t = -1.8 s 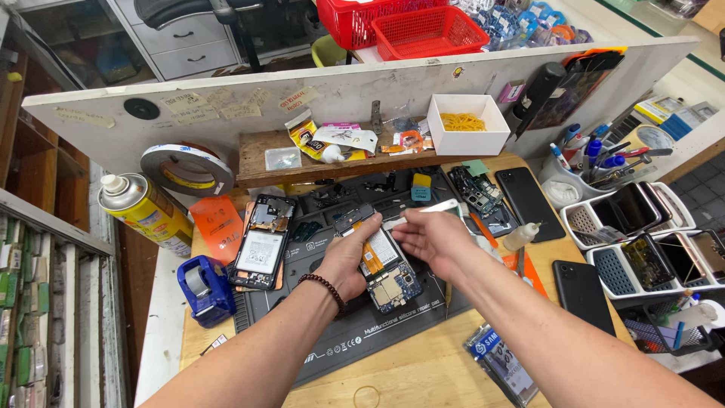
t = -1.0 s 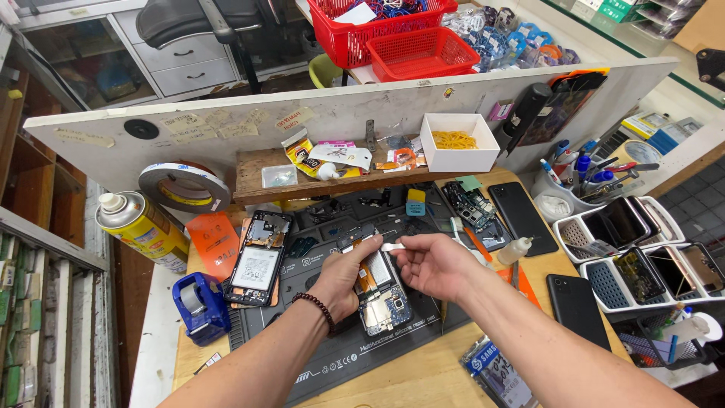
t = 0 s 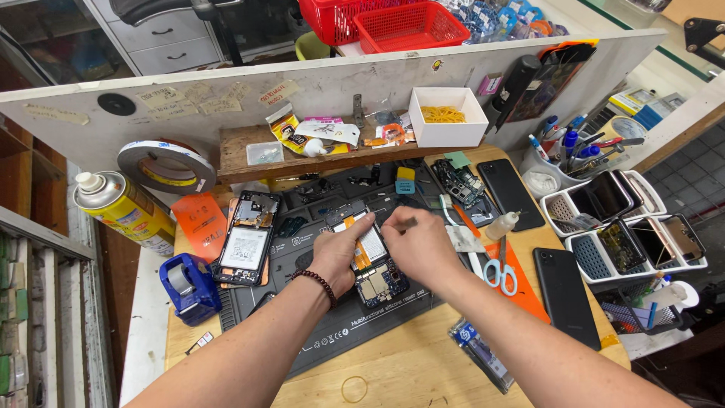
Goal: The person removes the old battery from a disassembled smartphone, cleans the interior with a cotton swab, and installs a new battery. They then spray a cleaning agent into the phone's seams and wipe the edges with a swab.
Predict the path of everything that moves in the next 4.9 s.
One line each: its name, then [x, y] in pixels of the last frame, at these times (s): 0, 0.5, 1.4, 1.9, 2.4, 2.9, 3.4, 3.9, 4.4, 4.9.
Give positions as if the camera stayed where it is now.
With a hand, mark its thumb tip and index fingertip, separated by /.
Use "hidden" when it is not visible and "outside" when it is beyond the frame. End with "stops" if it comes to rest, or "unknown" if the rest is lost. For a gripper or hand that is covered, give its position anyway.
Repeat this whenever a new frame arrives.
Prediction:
flat metal pry tool: [406, 226] [386, 232] [390, 242] [421, 207] [407, 208] [412, 211] [419, 189] [414, 192] [408, 196] [407, 204]
right hand: [386, 228]/[387, 233] [392, 222]/[387, 226] [397, 232]/[392, 236] [400, 201]/[397, 206] [382, 206]/[381, 211] [387, 209]/[386, 212] [394, 188]/[394, 193] [406, 212]/[395, 209] [400, 191]/[390, 199] [393, 200]/[385, 211]

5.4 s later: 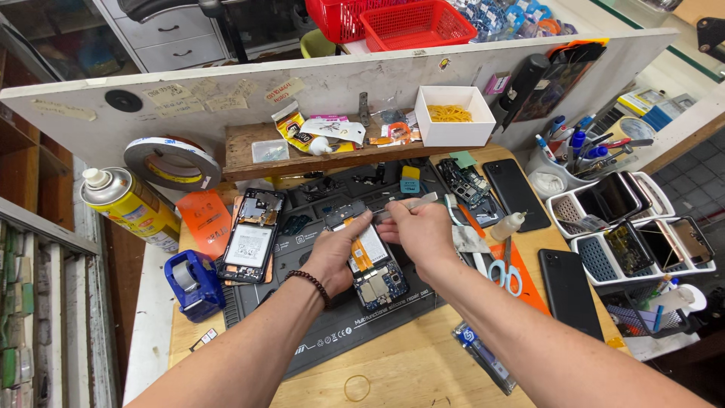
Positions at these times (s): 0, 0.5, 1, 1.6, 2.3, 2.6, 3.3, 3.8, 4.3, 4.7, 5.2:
old white Samsung battery: [366, 246] [366, 254] [382, 242] [382, 240] [380, 235] [378, 238] [373, 233] [348, 212] [334, 215] [374, 216] [398, 217]
flat metal pry tool: [412, 205] [409, 234] [399, 251] hidden hidden hidden [398, 237] [397, 241] [436, 242] [437, 258] [455, 296]
left hand: [368, 213]/[370, 219] [384, 227]/[375, 228] [391, 256]/[370, 208] [372, 260]/[368, 233] [375, 259]/[372, 234] [380, 264]/[363, 220] [371, 248]/[362, 223] [336, 206]/[341, 211] [323, 218]/[324, 215] [369, 223]/[375, 209] [386, 214]/[392, 212]
right hand: [390, 204]/[385, 214] [411, 224]/[417, 224] [406, 259]/[406, 252] [408, 254]/[411, 250] [407, 250]/[408, 247] [402, 249]/[405, 246] [401, 246]/[412, 247] [400, 247]/[415, 249] [431, 248]/[440, 255] [432, 252]/[444, 257] [409, 208]/[406, 207]

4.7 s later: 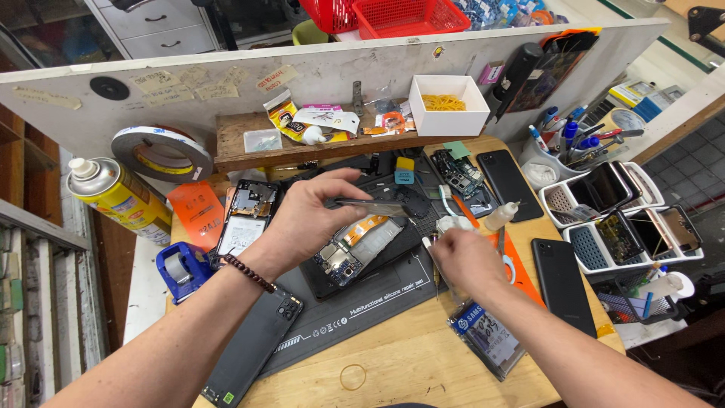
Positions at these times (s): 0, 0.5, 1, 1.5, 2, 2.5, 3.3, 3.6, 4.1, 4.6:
old white Samsung battery: [368, 206] [392, 207] [380, 209] [363, 208] [65, 292] [160, 348] [149, 349] stops
flat metal pry tool: [431, 249] [450, 282] stops
left hand: [363, 214]/[369, 200] [379, 205]/[386, 203] [376, 205]/[376, 209] [347, 200]/[361, 197] [70, 296]/[80, 277] [168, 349]/[151, 341] [316, 166]/[384, 182] [416, 175]/[452, 185] [446, 251]/[454, 254] [342, 268]/[345, 251]
right hand: [426, 244]/[438, 249] [403, 199]/[399, 198] [385, 207]/[394, 208] [376, 196]/[375, 201] [294, 235]/[290, 229] [313, 230]/[310, 222] [347, 214]/[349, 175] [432, 173]/[402, 187] [440, 210]/[426, 204] [425, 239]/[414, 238]

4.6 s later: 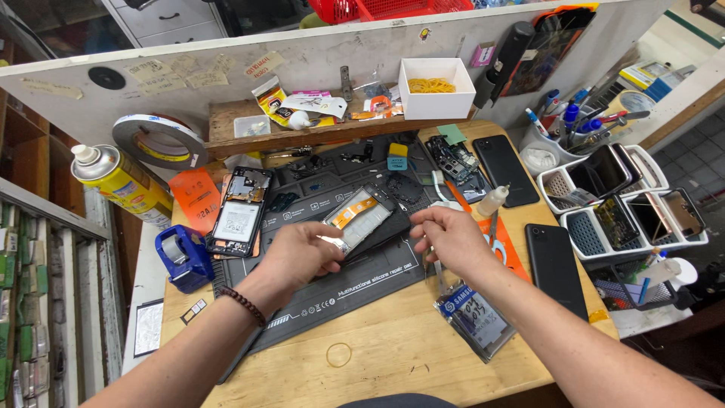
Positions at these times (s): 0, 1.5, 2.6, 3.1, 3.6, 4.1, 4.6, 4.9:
new battery with blue pull tab: [477, 321] [487, 327] [412, 197] [428, 196] [403, 188] [381, 195] [329, 227] [322, 253]
clear and blue Samsung battery pouch: [475, 318] [485, 324] [413, 197] [453, 195] [517, 148] [482, 155] stops
left hand: [338, 254]/[343, 237] [405, 247]/[414, 241] [379, 192]/[390, 187] [413, 196]/[419, 188] [387, 199]/[384, 189] [374, 201]/[382, 190] [327, 227]/[333, 207] [330, 251]/[339, 233]
right hand: [422, 226]/[412, 226] [463, 321]/[482, 270] [435, 204]/[443, 209] [475, 191]/[484, 203] [525, 156]/[530, 161] [499, 151]/[513, 162] [393, 209]/[389, 215] [363, 238]/[362, 246]

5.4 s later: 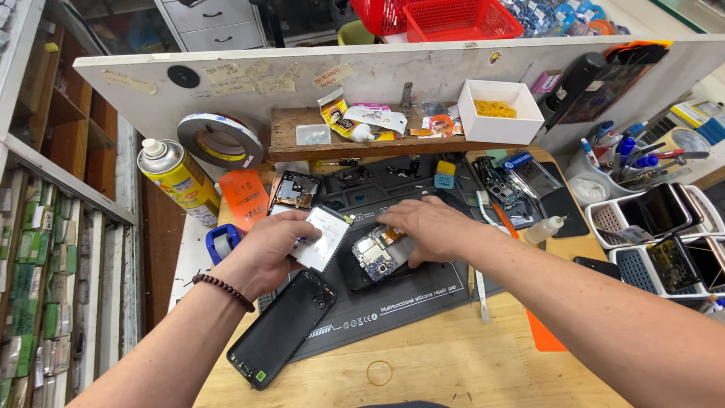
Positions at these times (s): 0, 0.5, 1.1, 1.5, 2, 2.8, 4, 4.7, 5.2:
disassembled smartphone with orange flex cable: [391, 246] [403, 260] [394, 258] stops
new battery with blue pull tab: [321, 238] [352, 246] [355, 261] [361, 254] [366, 250] [392, 260] [416, 247] [388, 262] [389, 264]
left hand: [318, 229]/[324, 220] [353, 233]/[357, 225] [358, 239]/[358, 241] [360, 236]/[368, 237] [365, 231]/[370, 231] [394, 242]/[393, 243] [387, 280]/[385, 279] [376, 251]/[373, 253] [380, 257]/[373, 244]
right hand: [416, 266]/[377, 217] [385, 256]/[437, 215] [417, 249]/[420, 233] [410, 256]/[405, 261] [417, 250]/[413, 254] [417, 241]/[402, 250] [433, 234]/[429, 239] [417, 248]/[415, 244] [416, 243]/[416, 243]

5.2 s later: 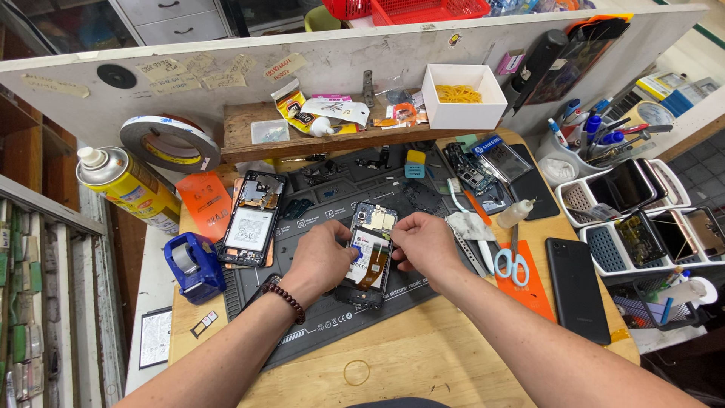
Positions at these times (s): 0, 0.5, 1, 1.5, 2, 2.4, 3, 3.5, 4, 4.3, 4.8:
disassembled smartphone with orange flex cable: [367, 255] [367, 255] [367, 255] [367, 255] [371, 253] [369, 242] [368, 220] [370, 217] [373, 213] [374, 217] [379, 203]
new battery with blue pull tab: [367, 258] [367, 259] [368, 260] [368, 258] [371, 261] [369, 250] [369, 234] [372, 231] [375, 225] [377, 228] hidden
left hand: [357, 252]/[349, 240] [360, 253]/[351, 242] [362, 254]/[349, 242] [353, 253]/[345, 242] [374, 248]/[342, 236] [379, 235]/[341, 216] [377, 204]/[370, 195] [373, 192]/[372, 191] [374, 185]/[376, 185] [371, 188]/[369, 187] [337, 188]/[361, 172]
right hand: [392, 235]/[393, 235] [391, 236]/[396, 236] [392, 236]/[398, 236] [401, 247]/[390, 240] [390, 251]/[401, 238] [386, 234]/[385, 229] [382, 196]/[380, 193] [383, 191]/[382, 190] [384, 186]/[384, 186] [377, 184]/[379, 183] [384, 207]/[360, 197]

